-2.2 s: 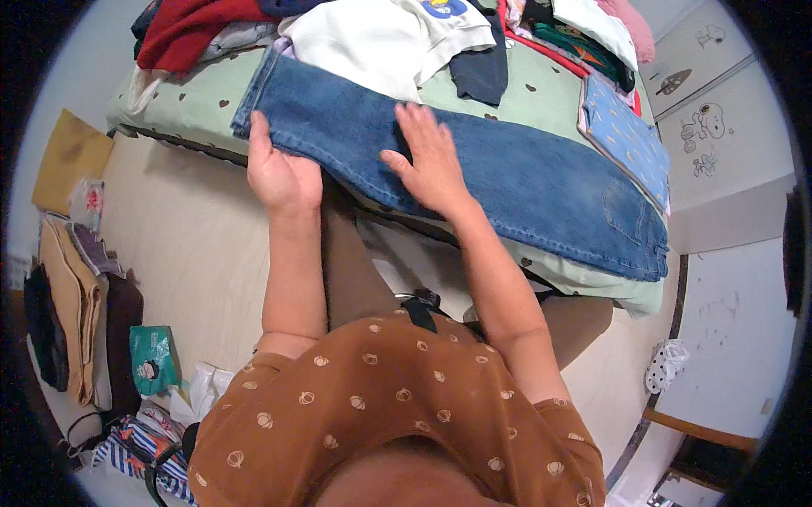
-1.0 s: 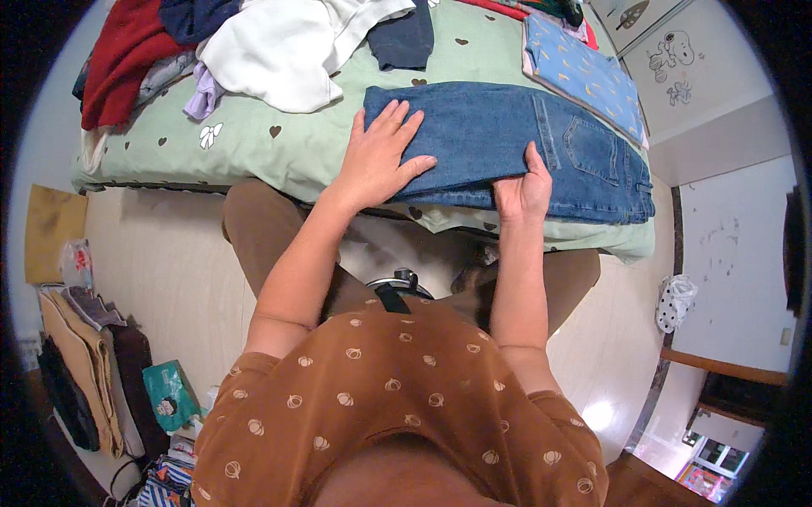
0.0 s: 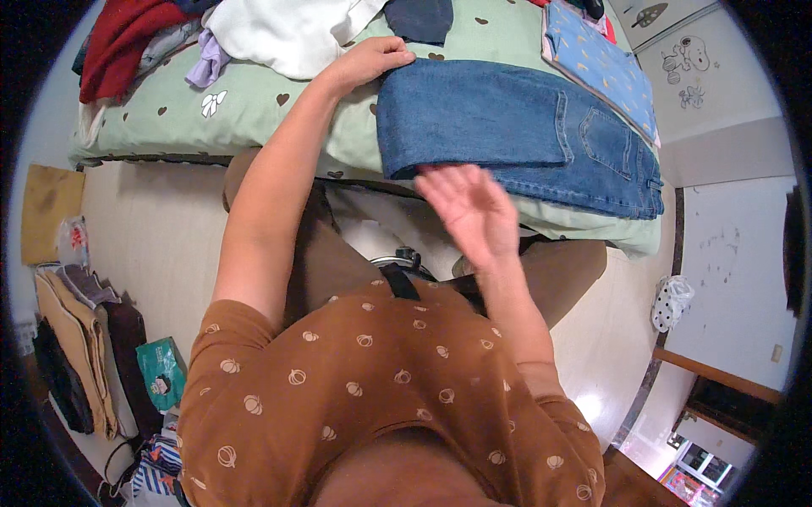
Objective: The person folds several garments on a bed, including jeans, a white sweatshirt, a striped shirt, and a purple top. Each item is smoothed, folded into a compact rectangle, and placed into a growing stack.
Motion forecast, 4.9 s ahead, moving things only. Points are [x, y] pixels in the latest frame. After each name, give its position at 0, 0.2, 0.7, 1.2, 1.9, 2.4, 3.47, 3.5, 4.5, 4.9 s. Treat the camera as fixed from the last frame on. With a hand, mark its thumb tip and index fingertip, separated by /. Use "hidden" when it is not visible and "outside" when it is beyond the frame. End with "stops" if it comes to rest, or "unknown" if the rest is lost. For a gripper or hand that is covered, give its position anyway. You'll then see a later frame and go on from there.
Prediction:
blue jeans: [518, 129] [516, 130] [512, 127] [512, 128] [534, 136] [526, 139] [518, 125] [518, 124] [451, 105] [439, 104]
left hand: [415, 56]/[405, 67] [416, 57]/[404, 68] [404, 51]/[401, 58] [415, 53]/[411, 62] [441, 110]/[450, 78] [416, 117]/[407, 72] [345, 81]/[345, 60] [344, 80]/[345, 60] [366, 89]/[345, 62] [358, 112]/[342, 64]
right hand: [490, 177]/[468, 169] [411, 184]/[399, 156] [387, 166]/[392, 169] [399, 156]/[396, 162] [448, 116]/[462, 88] [527, 134]/[553, 117] [633, 186]/[631, 177] [632, 182]/[631, 175] [388, 145]/[383, 103] [454, 93]/[474, 58]

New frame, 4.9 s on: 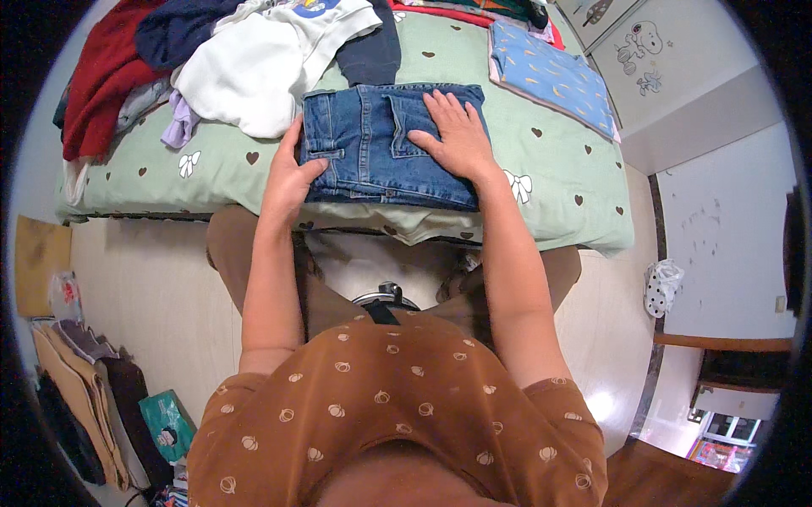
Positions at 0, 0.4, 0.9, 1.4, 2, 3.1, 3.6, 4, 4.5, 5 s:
blue jeans: [396, 144] [400, 143] [396, 143] [399, 147] [395, 142] [409, 138] [502, 98] [571, 66] [558, 74] [558, 74]
left hand: [322, 163]/[303, 117] [320, 164]/[302, 119] [315, 170]/[299, 122] [320, 165]/[305, 122] [392, 144]/[390, 90] [320, 144]/[289, 127] [389, 95]/[364, 51] [508, 41]/[493, 15] [516, 62]/[494, 38] [533, 86]/[526, 64]
right hand: [408, 132]/[424, 94] [485, 103]/[488, 92] [476, 79]/[469, 78] [444, 120]/[454, 85] [408, 144]/[414, 103] [470, 167]/[492, 138] [540, 155]/[546, 112] [604, 102]/[616, 79] [591, 110]/[600, 99] [555, 94]/[566, 82]

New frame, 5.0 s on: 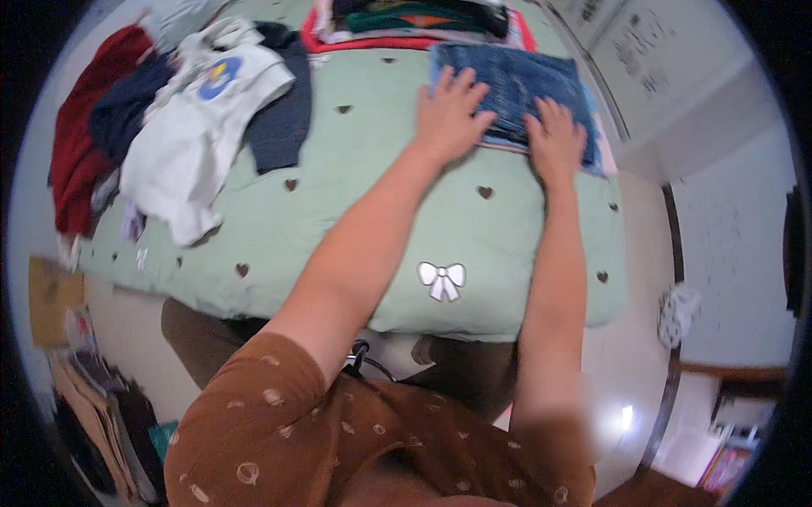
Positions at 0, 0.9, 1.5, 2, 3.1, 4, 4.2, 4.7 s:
blue jeans: [514, 98] [491, 96] stops
white printed sweatshirt: [197, 127] [197, 127] [202, 136] [209, 135] [277, 152] [297, 161] [258, 188] [258, 201]
light purple top: [132, 223] [132, 223] [132, 223] [132, 223] [151, 237] [140, 213] [110, 240] [96, 269]
black and white striped shirt: hidden hidden hidden hidden [157, 197] [160, 200] [107, 243] [56, 295]
left hand: [490, 117]/[481, 87] [323, 234]/[304, 196] [195, 228]/[195, 226] [168, 211]/[185, 195] [206, 193]/[205, 164] [151, 181]/[155, 182] [144, 211]/[115, 218] [170, 235]/[175, 205]
right hand: [526, 119]/[541, 100] [376, 203]/[389, 167] [228, 214]/[216, 200] [270, 247]/[265, 236] [279, 279]/[258, 230] [329, 268]/[334, 248] [294, 295]/[274, 272] [282, 326]/[247, 300]

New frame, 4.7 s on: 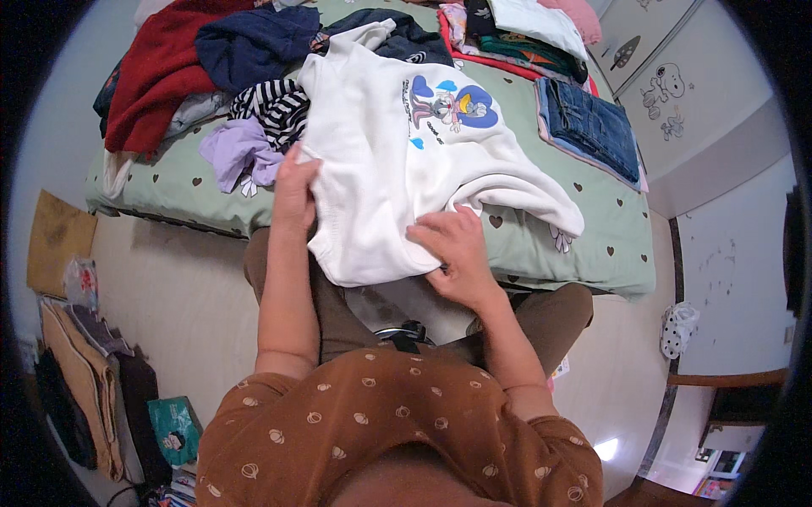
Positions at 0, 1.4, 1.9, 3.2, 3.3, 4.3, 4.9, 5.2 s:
white printed sweatshirt: [400, 158] [387, 166] [386, 171] [418, 101] [397, 102] [394, 87] [378, 70] [376, 45]
left hand: [317, 160]/[319, 136] [277, 246]/[282, 206] [289, 263]/[286, 221] [275, 51]/[276, 42] [297, 104]/[289, 97] [339, 147]/[329, 140] [287, 110]/[283, 114] [277, 28]/[297, 26]
right hand: [437, 261]/[416, 231] [591, 215]/[584, 195] [609, 222]/[620, 198] [556, 73]/[552, 58] [478, 132]/[467, 131] outside [492, 109]/[482, 85] [514, 61]/[517, 51]

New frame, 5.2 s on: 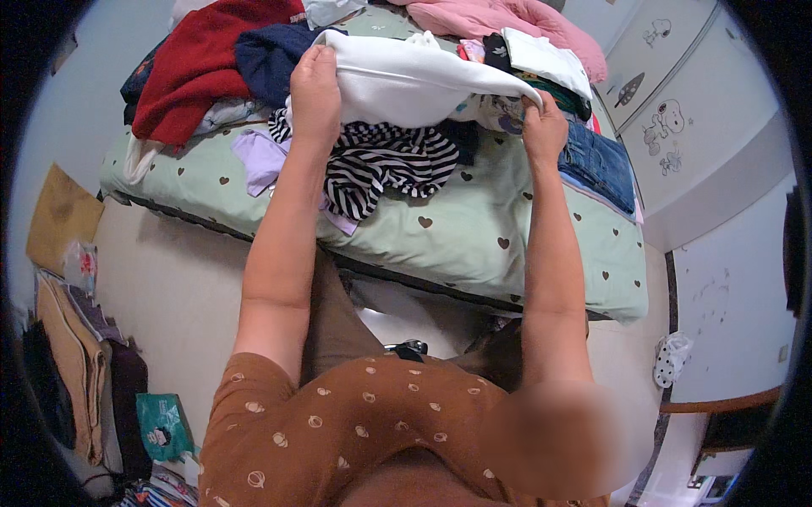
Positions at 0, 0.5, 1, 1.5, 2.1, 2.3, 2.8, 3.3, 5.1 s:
white printed sweatshirt: [406, 76] [420, 100] [418, 132] [435, 158] [406, 216] [414, 217] [421, 206] [442, 219] [441, 193]
left hand: [326, 48]/[343, 50] [346, 96]/[359, 83] [345, 155]/[362, 142] [385, 175]/[366, 136] [308, 234]/[336, 217] [310, 242]/[343, 221] [335, 261]/[340, 245] [385, 312]/[387, 300] [334, 208]/[360, 191]
right hand: [526, 100]/[529, 91] [418, 157]/[440, 135] [441, 153]/[447, 134] [521, 208]/[523, 193] [461, 278]/[460, 275] [522, 235]/[508, 225] [550, 178]/[542, 169] [592, 241]/[599, 235] [592, 192]/[591, 193]

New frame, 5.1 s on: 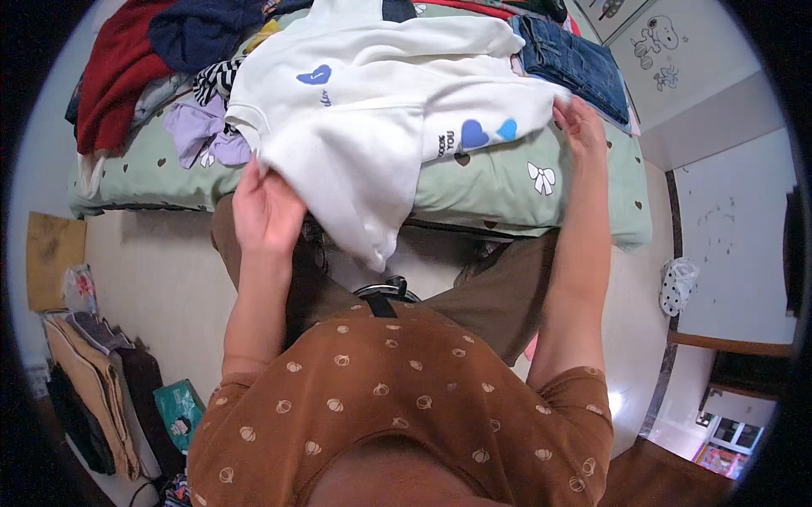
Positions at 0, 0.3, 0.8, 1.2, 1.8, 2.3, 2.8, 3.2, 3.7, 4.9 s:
white printed sweatshirt: [381, 114] [377, 114] [372, 116] [384, 102] [383, 103] [387, 97] [388, 117] [390, 119] [388, 110] [399, 122]
left hand: [256, 160]/[280, 135] [261, 143]/[284, 123] [260, 136]/[291, 115] [268, 149]/[300, 133] [304, 188]/[328, 188] [266, 177]/[276, 165] [275, 202]/[271, 185] [333, 229]/[346, 201] [415, 161]/[418, 116] [312, 10]/[298, 12]
right hand: [575, 98]/[573, 99] [481, 209]/[486, 203] [408, 233]/[401, 217] [549, 97]/[553, 91] [569, 130]/[589, 129] [546, 112]/[542, 111] [552, 150]/[581, 149] [533, 160]/[556, 146] [541, 154]/[536, 130] [498, 52]/[494, 48]

